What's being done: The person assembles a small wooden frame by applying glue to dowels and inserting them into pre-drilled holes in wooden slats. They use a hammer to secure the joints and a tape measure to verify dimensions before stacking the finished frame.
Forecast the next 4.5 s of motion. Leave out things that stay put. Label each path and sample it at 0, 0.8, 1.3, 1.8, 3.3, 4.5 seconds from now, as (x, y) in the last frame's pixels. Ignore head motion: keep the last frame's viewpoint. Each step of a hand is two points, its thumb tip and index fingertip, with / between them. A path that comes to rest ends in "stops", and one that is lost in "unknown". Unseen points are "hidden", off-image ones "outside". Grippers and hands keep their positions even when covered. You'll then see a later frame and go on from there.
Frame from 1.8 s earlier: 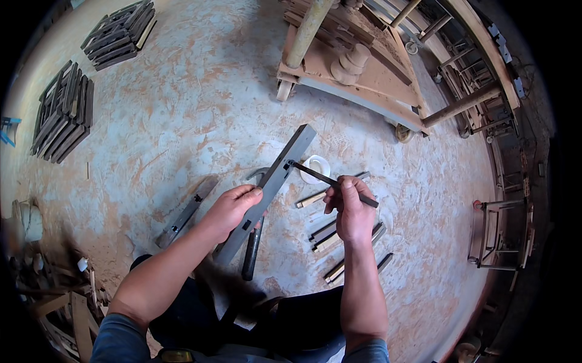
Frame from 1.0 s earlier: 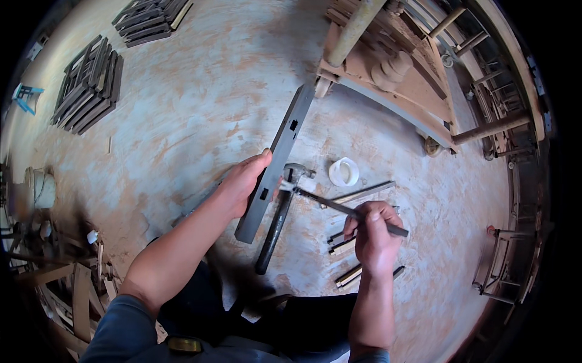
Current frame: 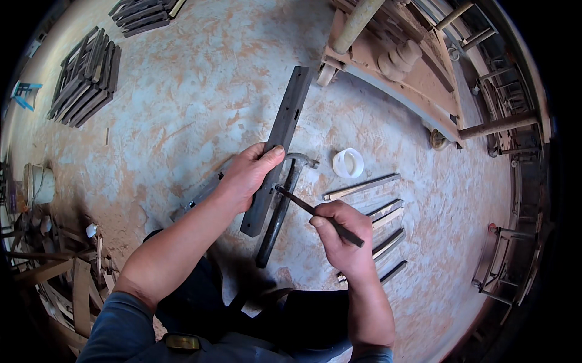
dark wooden bar with two mortises: (277, 150) (281, 152) (274, 155) (273, 157) (230, 208) (249, 223)
thin dark glue stick: (319, 216) (325, 214) (330, 214) (383, 180) (361, 178) (361, 178)
dark wooden rail with tenons: (392, 273) (392, 273) (392, 273) (392, 273) (392, 273) (430, 262)
left hand: (281, 147)/(283, 152) (273, 143)/(285, 151) (267, 141)/(275, 151) (260, 146)/(273, 152) (224, 219)/(215, 214) (299, 205)/(303, 192)
right hand: (313, 221)/(318, 215) (326, 219)/(324, 216) (336, 214)/(330, 214) (392, 179)/(385, 180) (410, 223)/(410, 223) (395, 291)/(386, 287)

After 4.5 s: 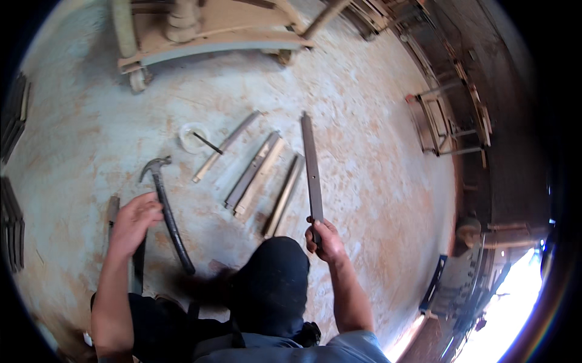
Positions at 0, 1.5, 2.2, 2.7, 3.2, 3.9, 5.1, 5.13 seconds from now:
thin dark glue stick: (208, 143) (205, 130) (224, 124) (205, 122) (205, 128) (196, 140) stops
dark wooden rail with tenons: (313, 177) (87, 196) (110, 201) (120, 209) (118, 214) (120, 210) stops
left hand: (152, 209)/(154, 195) (103, 210)/(106, 202) (114, 198)/(132, 209) (128, 197)/(146, 211) (125, 200)/(146, 215) (138, 213)/(138, 220) (132, 216)/(119, 197) (129, 215)/(117, 196)
right hand: (316, 221)/(307, 222) (211, 125)/(212, 126) (251, 117)/(245, 122) (241, 113)/(232, 117) (236, 118)/(229, 121) (221, 130)/(215, 135) (216, 136)/(213, 137) (218, 134)/(215, 134)

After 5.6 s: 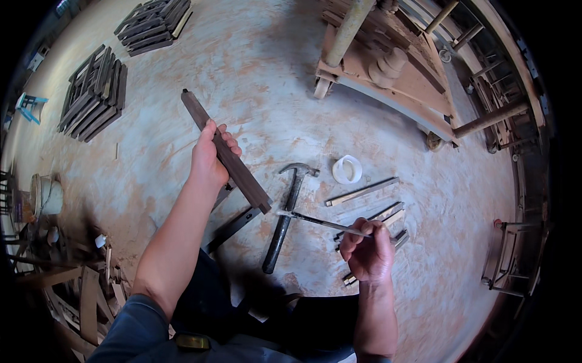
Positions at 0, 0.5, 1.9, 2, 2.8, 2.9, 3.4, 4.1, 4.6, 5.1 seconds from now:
thin dark glue stick: (327, 224) (318, 233) (314, 224) (314, 225) (319, 220) (316, 221) (317, 209) (326, 209) (367, 173) (351, 181)
dark wooden rail with tenons: (225, 152) (233, 156) (228, 153) (229, 153) (229, 155) (229, 156) (230, 156) (221, 143) (222, 138) (227, 149)
left hand: (213, 118)/(225, 128) (223, 127)/(230, 137) (211, 125)/(230, 128) (211, 125)/(230, 128) (208, 124)/(229, 130) (209, 121)/(229, 130) (213, 119)/(228, 133) (215, 119)/(218, 128) (220, 122)/(222, 128) (213, 116)/(230, 130)
right hand: (387, 227)/(367, 235) (331, 239)/(328, 243) (351, 215)/(336, 234) (350, 216)/(335, 235) (354, 213)/(336, 227) (353, 215)/(335, 224) (352, 204)/(337, 213) (354, 204)/(339, 214) (380, 171)/(372, 174) (373, 188)/(367, 193)

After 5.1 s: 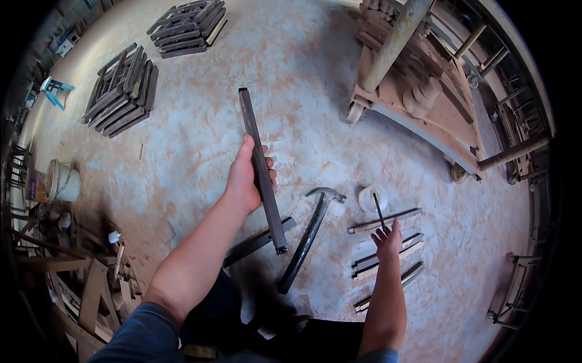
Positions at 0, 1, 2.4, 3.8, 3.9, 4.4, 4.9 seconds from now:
dark wooden rail with tenons: (260, 169) (237, 157) (231, 181) (234, 199) (236, 201) (239, 201) hidden
claw hammer: (307, 238) (307, 242) (381, 237) (227, 244) (226, 242) (239, 235) (237, 230)
left hand: (249, 134)/(265, 150) (248, 159)/(241, 150) (237, 187)/(236, 173) (249, 205)/(247, 193) stops
right hand: (396, 219)/(390, 223) (296, 257)/(308, 262) (360, 244)/(356, 249) (281, 259)/(300, 250) (279, 260)/(300, 250) (284, 259)/(307, 252) (280, 258)/(303, 249)

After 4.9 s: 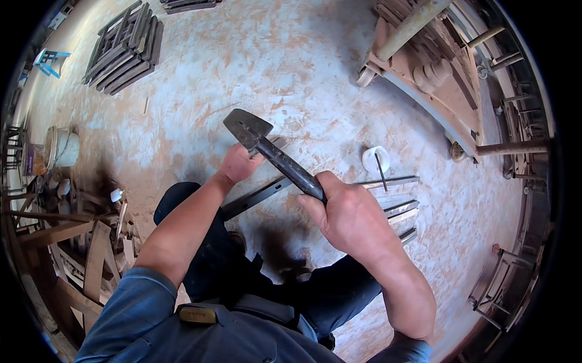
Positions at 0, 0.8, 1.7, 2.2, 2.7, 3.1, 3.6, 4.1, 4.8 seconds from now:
claw hammer: (287, 165) (298, 167) (319, 213) (318, 224) stops
two-tone wooden slat: (408, 239) (408, 239) (408, 239) (408, 239) (408, 239) (406, 259) (405, 266) (418, 268) (393, 262)
left hand: (260, 156)/(261, 145) (261, 155)/(260, 145) (249, 146)/(242, 127) (247, 145)/(230, 128) (239, 175)/(233, 166) (252, 180)/(247, 167) (255, 180)/(251, 166) (287, 193)/(288, 178) (286, 200)/(290, 182)
right hand: (305, 201)/(325, 194) (310, 201)/(335, 197) (308, 213)/(313, 220) (353, 211)/(353, 218) (357, 266)/(356, 268) (356, 267)/(352, 265) (370, 283)/(362, 277) (391, 279)/(383, 274) (357, 268)/(354, 277)

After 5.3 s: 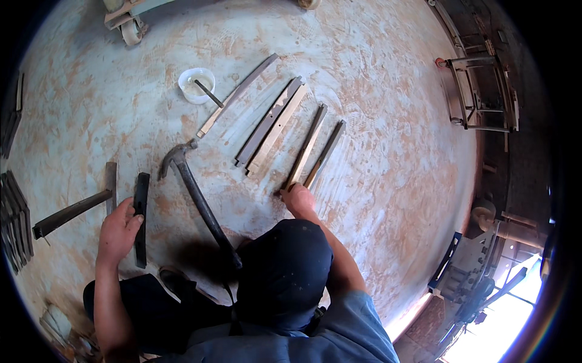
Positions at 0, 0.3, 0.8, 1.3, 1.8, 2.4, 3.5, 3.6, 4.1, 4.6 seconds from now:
two-tone wooden slat: (306, 149) (306, 152) (312, 149) (304, 146) (297, 138) stops
curved dark wooden slat: (268, 121) (268, 121) (268, 121) (268, 121) (268, 121) (268, 119) (171, 101) (112, 135) (43, 179) (62, 193)
left hand: (138, 219)/(131, 199) (138, 219)/(131, 200) (141, 219)/(133, 198) (141, 219)/(133, 199) (141, 221)/(133, 200) (142, 229)/(132, 208) (173, 207)/(170, 177) (167, 190)/(166, 161) (95, 174)/(90, 161) (77, 185)/(84, 175)
right hand: (282, 190)/(294, 193) (290, 186)/(283, 187) (286, 184)/(290, 192) (280, 186)/(286, 199) (290, 164)/(295, 166) (246, 142)/(252, 136) (243, 171)/(237, 156) (191, 195)/(191, 165) (212, 117)/(216, 121) (208, 84)/(213, 81)

